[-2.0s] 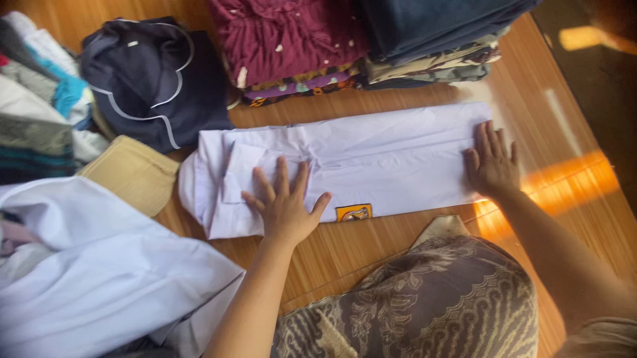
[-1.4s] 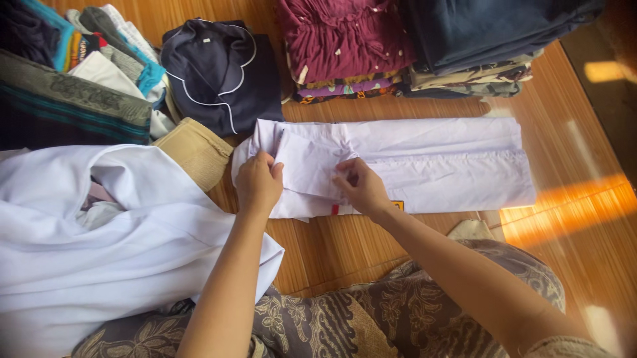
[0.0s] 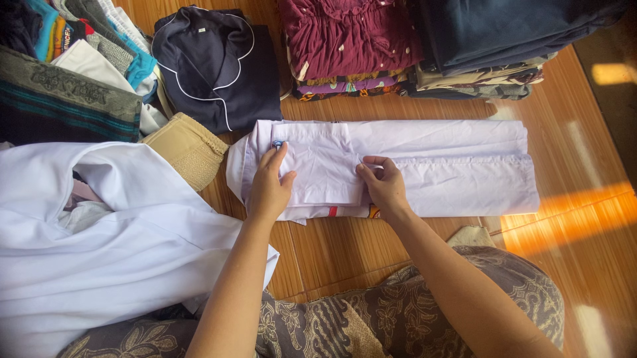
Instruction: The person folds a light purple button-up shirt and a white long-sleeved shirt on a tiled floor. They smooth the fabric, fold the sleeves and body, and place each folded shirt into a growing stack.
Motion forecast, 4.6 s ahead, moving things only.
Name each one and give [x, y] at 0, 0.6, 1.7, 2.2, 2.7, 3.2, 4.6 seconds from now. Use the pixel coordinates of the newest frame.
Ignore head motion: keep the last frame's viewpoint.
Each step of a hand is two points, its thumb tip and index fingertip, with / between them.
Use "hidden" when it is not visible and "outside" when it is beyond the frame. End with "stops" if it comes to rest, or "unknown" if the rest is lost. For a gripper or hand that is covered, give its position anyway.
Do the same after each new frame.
light purple button-up shirt: [384, 168] [390, 168] [369, 168] [411, 168] [389, 170] [359, 174] [356, 165]
left hand: [295, 174]/[284, 145] [328, 188]/[314, 153] [439, 215]/[429, 166] [476, 203]/[458, 159] [327, 164]/[368, 156] [318, 151]/[329, 149] [349, 163]/[341, 123]
right hand: [359, 166]/[365, 161] [325, 187]/[333, 149] [501, 163]/[528, 170] [571, 161]/[566, 155] [378, 177]/[408, 115] [394, 253]/[415, 181] [414, 172]/[417, 153]

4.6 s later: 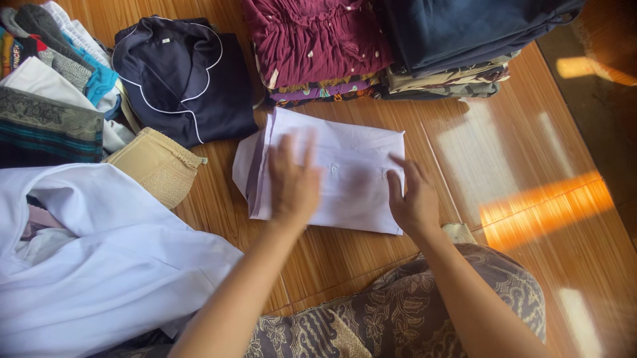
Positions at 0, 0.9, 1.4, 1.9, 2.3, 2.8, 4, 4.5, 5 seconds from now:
light purple button-up shirt: [328, 173] [331, 172] [331, 169] [323, 165] [323, 177] [295, 272] outside [296, 3] outside
left hand: [322, 172]/[309, 132] [305, 150]/[283, 117] [321, 155]/[303, 121] [337, 161]/[316, 129] [315, 169]/[297, 135] [283, 172]/[306, 162] outside/[278, 1] [273, 35]/[254, 0] [315, 43]/[295, 5]
right hand: [387, 177]/[389, 158] [393, 141]/[399, 123] [395, 140]/[401, 134] [356, 158]/[383, 122] [386, 173]/[410, 163] [321, 303]/[293, 279] [391, 65]/outside [351, 51]/[344, 31] [313, 38]/outside

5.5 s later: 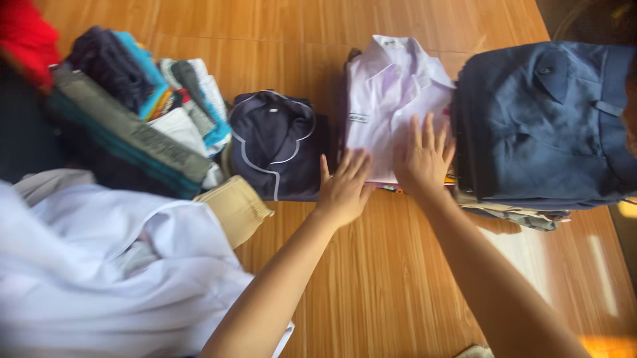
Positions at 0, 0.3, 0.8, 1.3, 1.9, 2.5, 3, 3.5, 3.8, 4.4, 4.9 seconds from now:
light purple button-up shirt: [396, 111] [444, 177] stops
white long-sleeved shirt: [114, 273] [114, 273] outside [271, 284] outside outside outside outside outside [343, 307] [343, 309]
left hand: [368, 183]/[367, 155] [231, 274]/[219, 255] outside/[25, 350] [295, 345]/[324, 312] outside outside/[230, 356] outside outside outside [315, 334]/[304, 293] [340, 272]/[335, 254]
right hand: [397, 144]/[415, 112] [214, 264]/[208, 239] outside outside/[466, 308] [611, 353]/[628, 305] outside outside outside outside [392, 285]/[401, 285] [385, 284]/[387, 279]

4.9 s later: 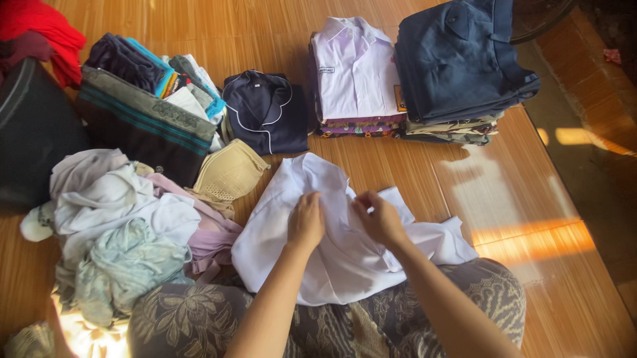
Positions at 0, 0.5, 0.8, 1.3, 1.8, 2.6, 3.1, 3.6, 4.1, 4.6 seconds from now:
white long-sleeved shirt: [328, 234] [327, 233] [327, 235] [327, 235] [323, 246] [330, 250] [331, 252] [331, 245] [335, 244] [337, 237]
left hand: [323, 209]/[317, 196] [303, 210]/[301, 203] [304, 207]/[303, 204] [328, 202]/[323, 199] [330, 218]/[329, 217] [336, 219]/[338, 215] [339, 218]/[342, 218] [336, 214]/[337, 216] [327, 199]/[326, 190] [335, 251]/[316, 231]
right hand: [355, 201]/[357, 200] [358, 205]/[358, 201] [351, 204]/[355, 205] [331, 199]/[339, 196] [338, 220]/[341, 214] [352, 225]/[349, 225] [341, 233]/[350, 229] [340, 233]/[350, 225] [349, 232]/[351, 226] [385, 220]/[380, 225]

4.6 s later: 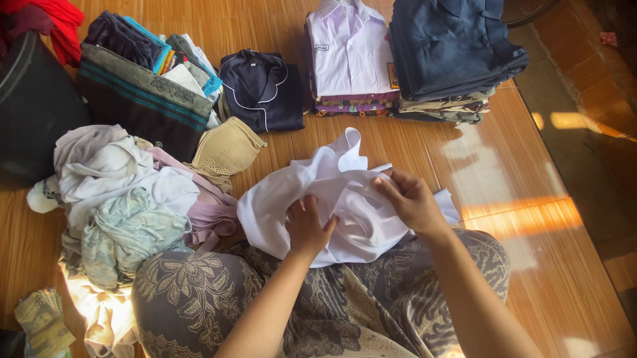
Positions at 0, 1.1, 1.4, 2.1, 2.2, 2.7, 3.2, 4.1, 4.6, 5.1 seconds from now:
white long-sleeved shirt: [333, 204] [328, 173] [329, 171] [324, 168] [326, 167] [326, 166] [328, 172] [321, 159] [308, 192] [306, 213]
left hand: [332, 221]/[314, 203] [331, 230]/[330, 229] [331, 216]/[320, 213] [349, 200]/[351, 197] [350, 199]/[352, 197] [343, 194]/[346, 189] [338, 202]/[340, 198] [324, 177]/[325, 160] [302, 100]/[278, 70] [304, 242]/[303, 224]
right hand: [378, 182]/[374, 189] [344, 230]/[347, 225] [338, 209]/[341, 209] [359, 198]/[365, 191] [362, 196]/[368, 191] [358, 200]/[354, 197] [343, 210]/[349, 205] [337, 205]/[343, 182] [361, 126]/[365, 125] [363, 174]/[367, 176]

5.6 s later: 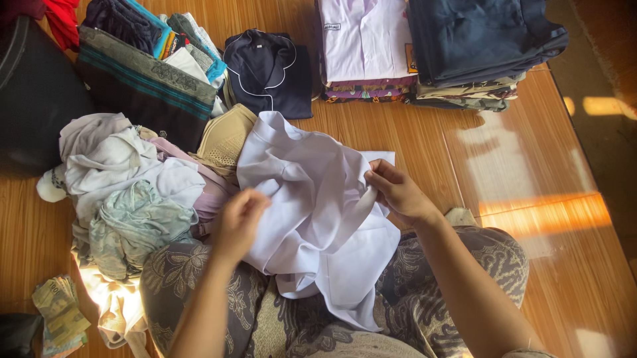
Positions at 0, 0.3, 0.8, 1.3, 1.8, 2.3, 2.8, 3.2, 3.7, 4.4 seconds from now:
white long-sleeved shirt: [318, 209] [315, 215] [322, 229] [321, 236] [323, 234] [321, 233] [320, 232] [323, 236] [321, 233] [323, 230]
left hand: [264, 201]/[267, 209] [334, 199]/[329, 182] [325, 202]/[324, 190] [339, 214]/[336, 213] [338, 213]/[337, 211] [338, 214]/[332, 220] [331, 213]/[325, 215] [336, 210]/[328, 199] [322, 181]/[318, 170] [318, 176]/[327, 157]
right hand: [370, 171]/[364, 173] [380, 174]/[369, 171] [351, 193]/[347, 197] [349, 212]/[356, 208] [351, 216]/[349, 211] [342, 224]/[348, 218] [338, 231]/[339, 217] [348, 208]/[345, 202] [340, 204]/[346, 193] [343, 221]/[338, 208]

